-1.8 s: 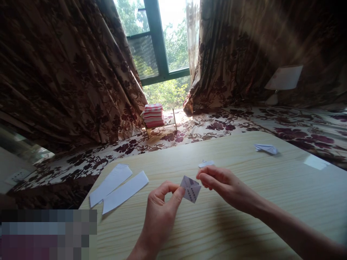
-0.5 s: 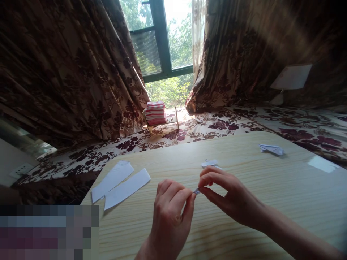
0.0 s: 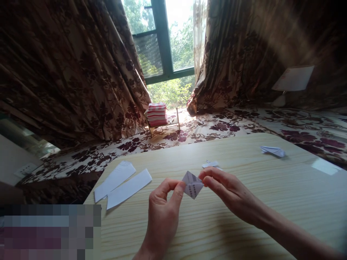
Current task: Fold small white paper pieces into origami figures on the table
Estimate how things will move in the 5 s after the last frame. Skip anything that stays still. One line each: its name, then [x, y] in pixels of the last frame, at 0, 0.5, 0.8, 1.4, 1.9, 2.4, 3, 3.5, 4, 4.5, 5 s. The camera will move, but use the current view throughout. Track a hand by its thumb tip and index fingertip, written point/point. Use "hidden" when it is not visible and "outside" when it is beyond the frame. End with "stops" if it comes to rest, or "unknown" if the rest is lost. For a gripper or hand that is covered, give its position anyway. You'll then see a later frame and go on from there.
small white paper with printed text: [192, 185] [202, 192] [206, 197] [190, 181] [196, 197] [194, 192] [197, 191] [195, 197] [196, 202] [200, 200] [201, 200]
left hand: [184, 183]/[187, 189] [199, 194]/[207, 202] [203, 197]/[212, 204] [190, 185]/[194, 197] [198, 193]/[202, 199] [184, 181]/[194, 186] [192, 189]/[198, 195] [193, 190]/[197, 197] [192, 190]/[201, 196] [195, 191]/[205, 196] [194, 192]/[204, 198]
right hand: [204, 177]/[201, 184] [203, 180]/[208, 194] [202, 185]/[210, 198] [198, 183]/[201, 194] [200, 185]/[203, 193] [200, 187]/[206, 196] [202, 184]/[200, 188] [201, 191]/[191, 192] [202, 193]/[192, 196] [199, 187]/[197, 186] [199, 190]/[203, 198]

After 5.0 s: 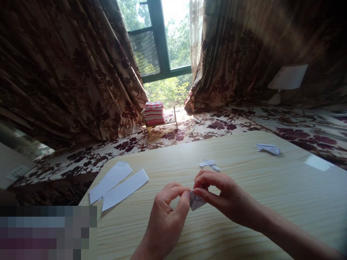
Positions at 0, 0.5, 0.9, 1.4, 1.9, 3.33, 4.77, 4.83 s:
small white paper with printed text: [196, 200] [194, 192] [193, 197] [193, 216] [204, 229] [195, 254] [204, 204] [203, 201]
left hand: [189, 192]/[200, 198] [187, 187]/[194, 190] [188, 187]/[193, 191] [183, 196]/[183, 207] [192, 213]/[198, 235] unknown
right hand: [194, 190]/[199, 198] [200, 172]/[205, 186] [193, 191]/[199, 203] [187, 206]/[195, 218] [209, 228]/[220, 248] [200, 258]/[194, 233] [198, 189]/[206, 205] [200, 181]/[206, 196]

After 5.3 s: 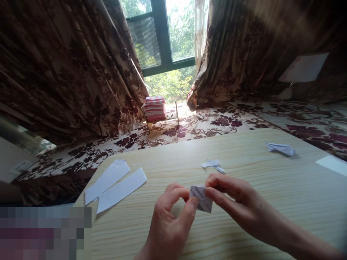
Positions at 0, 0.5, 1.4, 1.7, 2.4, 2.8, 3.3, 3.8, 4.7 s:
small white paper with printed text: [201, 199] [204, 216] [205, 217] [205, 215] [198, 203] [193, 193] [191, 208] [209, 216] [200, 193]
left hand: [195, 198]/[199, 208] [195, 204]/[195, 224] unknown
right hand: [204, 190]/[210, 205] [202, 201]/[212, 215] [202, 206]/[210, 219] [204, 201]/[213, 214] [209, 177]/[210, 193] [203, 186]/[210, 206] [198, 199]/[207, 215] [200, 194]/[217, 214] [208, 187]/[206, 199]

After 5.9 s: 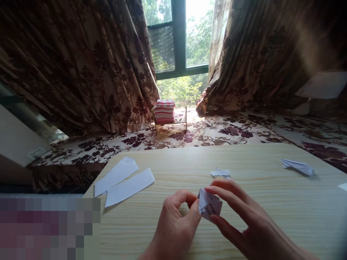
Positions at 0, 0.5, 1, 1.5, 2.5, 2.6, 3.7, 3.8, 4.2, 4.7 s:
small white paper with printed text: [209, 204] [213, 211] [217, 205] [211, 199] [210, 202] [210, 202] [209, 199] [208, 199] stops
left hand: [202, 200]/[203, 214] [207, 207]/[216, 217] [205, 202]/[209, 216] [202, 199]/[198, 184] [203, 207]/[211, 190] [203, 207]/[211, 189] [204, 203]/[206, 186] [204, 202]/[205, 186] [203, 201]/[203, 187] [207, 208]/[209, 187]
right hand: [213, 214]/[207, 191] [218, 208]/[207, 197] [221, 193]/[226, 214] [218, 200]/[213, 204] [218, 205]/[205, 195] [217, 203]/[205, 196] [215, 206]/[201, 191] [214, 204]/[201, 191] [213, 205]/[201, 191] [212, 208]/[203, 201]

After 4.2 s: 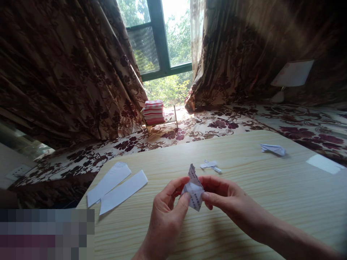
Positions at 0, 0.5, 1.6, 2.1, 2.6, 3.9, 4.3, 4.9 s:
small white paper with printed text: [194, 189] [191, 190] [190, 193] [191, 191] [191, 192] [199, 202] [194, 208] [198, 207]
left hand: [189, 193]/[190, 180] [193, 198]/[194, 179] [187, 189]/[187, 180] [193, 203]/[193, 178] unknown
right hand: [197, 194]/[188, 184] [195, 197]/[189, 192] [194, 197]/[194, 201] [195, 198]/[197, 202] [196, 191]/[198, 198] [208, 186]/[198, 177] [202, 195]/[191, 188] [204, 192]/[194, 184]

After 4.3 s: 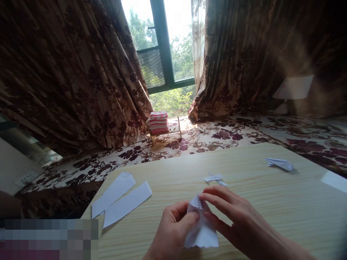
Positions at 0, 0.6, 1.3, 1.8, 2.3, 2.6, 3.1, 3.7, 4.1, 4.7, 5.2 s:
small white paper with printed text: [200, 224] [204, 222] [204, 220] [203, 214] [204, 217] [204, 218] [206, 223] [208, 204] [211, 197] [214, 204] [206, 208]
left hand: [205, 211]/[209, 213] [206, 215]/[209, 202] [195, 215]/[198, 191] [193, 211]/[200, 195] [194, 210]/[199, 194] [196, 213]/[198, 193] [195, 205]/[202, 200] [199, 178]/[200, 186] [200, 173]/[202, 181] [213, 188]/[217, 190] [200, 188]/[205, 201]
right hand: [208, 210]/[196, 202] [209, 207]/[200, 199] [209, 198]/[208, 208] [206, 201]/[200, 205] [207, 210]/[193, 196] [206, 204]/[195, 195] [204, 209]/[197, 209] [214, 196]/[204, 183] [225, 178]/[221, 180] [219, 193]/[212, 194] [210, 197]/[208, 203]

